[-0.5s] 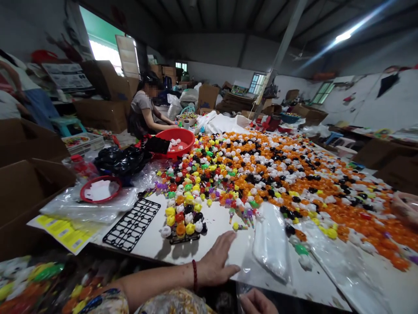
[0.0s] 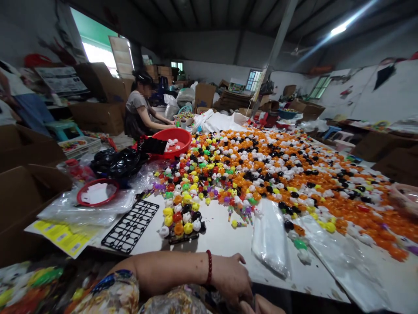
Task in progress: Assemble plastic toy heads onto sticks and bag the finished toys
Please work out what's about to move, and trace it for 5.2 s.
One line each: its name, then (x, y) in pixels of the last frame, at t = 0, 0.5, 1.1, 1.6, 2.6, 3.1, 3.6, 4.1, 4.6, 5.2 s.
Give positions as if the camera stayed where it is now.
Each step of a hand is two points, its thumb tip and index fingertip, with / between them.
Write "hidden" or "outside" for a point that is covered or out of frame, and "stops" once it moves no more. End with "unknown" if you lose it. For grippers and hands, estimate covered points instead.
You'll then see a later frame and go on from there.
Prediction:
clear plastic bag: hidden (265, 231) (203, 172) (186, 182) (190, 192) (189, 195) (188, 203) (189, 207) (187, 207) (187, 216)
black rack filled with colorful toys: (182, 221) (182, 221) (182, 221) (182, 221) (184, 225) (185, 236) (186, 236) (185, 231) (187, 230) (188, 233)
left hand: (241, 304)/(238, 303) (240, 201)/(242, 202) (187, 162)/(184, 161) (168, 185)/(169, 190) (177, 201)/(175, 198) (171, 197)/(167, 206) (172, 217)/(171, 216) (167, 215)/(165, 216) (161, 223)/(157, 234) (159, 239)/(148, 257)

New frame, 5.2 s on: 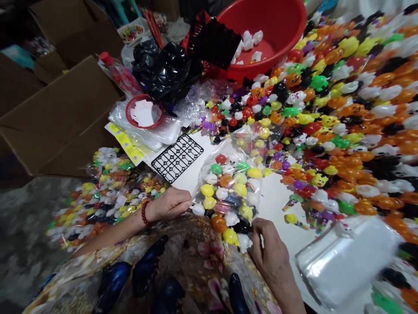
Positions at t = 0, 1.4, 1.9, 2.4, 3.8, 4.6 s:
clear plastic bag: (232, 179) (238, 193) (238, 193) (237, 194) (230, 187) (232, 179)
black rack filled with colorful toys: (227, 201) (236, 197) (236, 197) (235, 197) (230, 187) (226, 190)
small white paper label: hidden hidden hidden (144, 113) (230, 192) (241, 183)
left hand: (194, 202)/(181, 211) (164, 142)/(163, 148) (147, 122)/(145, 117) (138, 108)/(137, 110) (223, 238)/(241, 219) (206, 175)/(201, 175)

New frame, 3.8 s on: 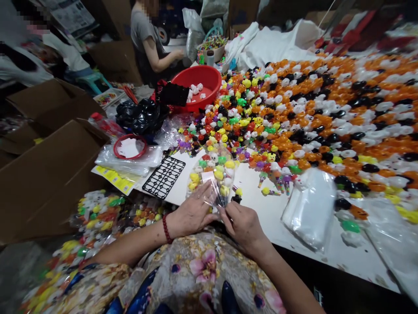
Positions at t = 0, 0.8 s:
small white paper label: (208, 177) (208, 162)
left hand: (215, 216)/(220, 191) (186, 167)/(184, 171)
right hand: (221, 208)/(225, 219) (228, 172)/(232, 180)

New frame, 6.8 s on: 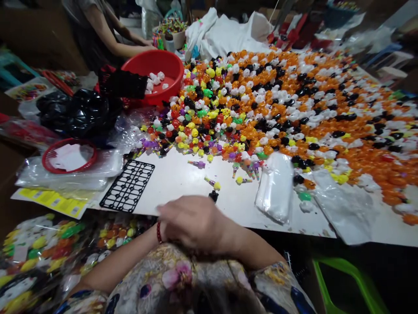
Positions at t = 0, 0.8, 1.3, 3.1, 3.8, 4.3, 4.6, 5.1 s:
black toy head: (214, 196) (202, 192) (202, 195) hidden (196, 202) (198, 207) stops
toy stick with yellow knob: (214, 184) (220, 186) (214, 195) hidden (203, 202) (204, 207) (202, 211) (201, 209)

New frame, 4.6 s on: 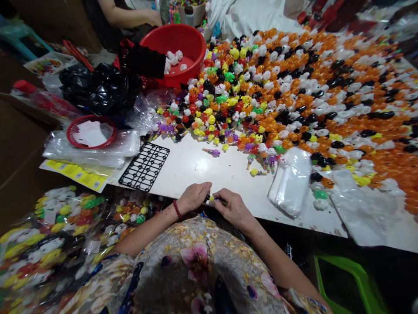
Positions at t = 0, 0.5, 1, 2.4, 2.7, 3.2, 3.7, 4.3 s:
black toy head: (208, 193) (210, 190) (212, 187) (211, 180) (214, 182) (214, 182) (215, 188) (215, 181)
toy stick with yellow knob: (212, 199) (212, 195) (219, 187) (227, 180) (225, 185) (228, 186) (224, 188) (223, 187)
left hand: (209, 184)/(208, 196) (212, 177)/(211, 192) (213, 175)/(212, 186) (213, 169)/(217, 177) (217, 173)/(220, 178) (222, 182)/(217, 181) (223, 192)/(217, 190) (214, 173)/(217, 181)
right hand: (215, 201)/(211, 202) (213, 194)/(210, 192) (220, 189)/(217, 192) (230, 181)/(226, 178) (225, 184)/(226, 183) (219, 184)/(221, 189) (215, 191)/(217, 193) (224, 190)/(219, 181)

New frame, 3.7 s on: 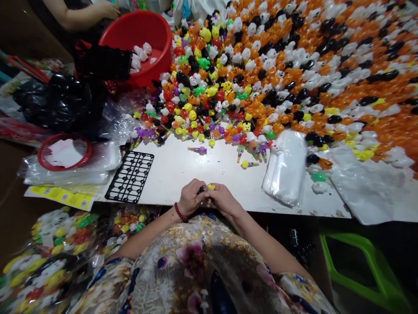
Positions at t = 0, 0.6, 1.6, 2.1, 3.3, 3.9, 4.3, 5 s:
black toy head: (202, 189) (200, 182) hidden hidden hidden (192, 169) (160, 89) (171, 113)
toy stick with yellow knob: (212, 188) (209, 187) (213, 196) (211, 195) (209, 186) (218, 177) (217, 179) (219, 176)
left hand: (210, 192)/(206, 190) (196, 175)/(204, 180) (213, 187)/(211, 190) (209, 182)/(207, 190) (209, 175)/(206, 184) (206, 168)/(198, 171) (165, 72)/(163, 78) (176, 79)/(173, 79)
right hand: (201, 193)/(205, 194) (210, 190)/(205, 182) (213, 196)/(210, 197) (212, 196)/(209, 194) (208, 186)/(208, 186) (216, 176)/(215, 174) (214, 176)/(216, 180) (214, 175)/(216, 181)

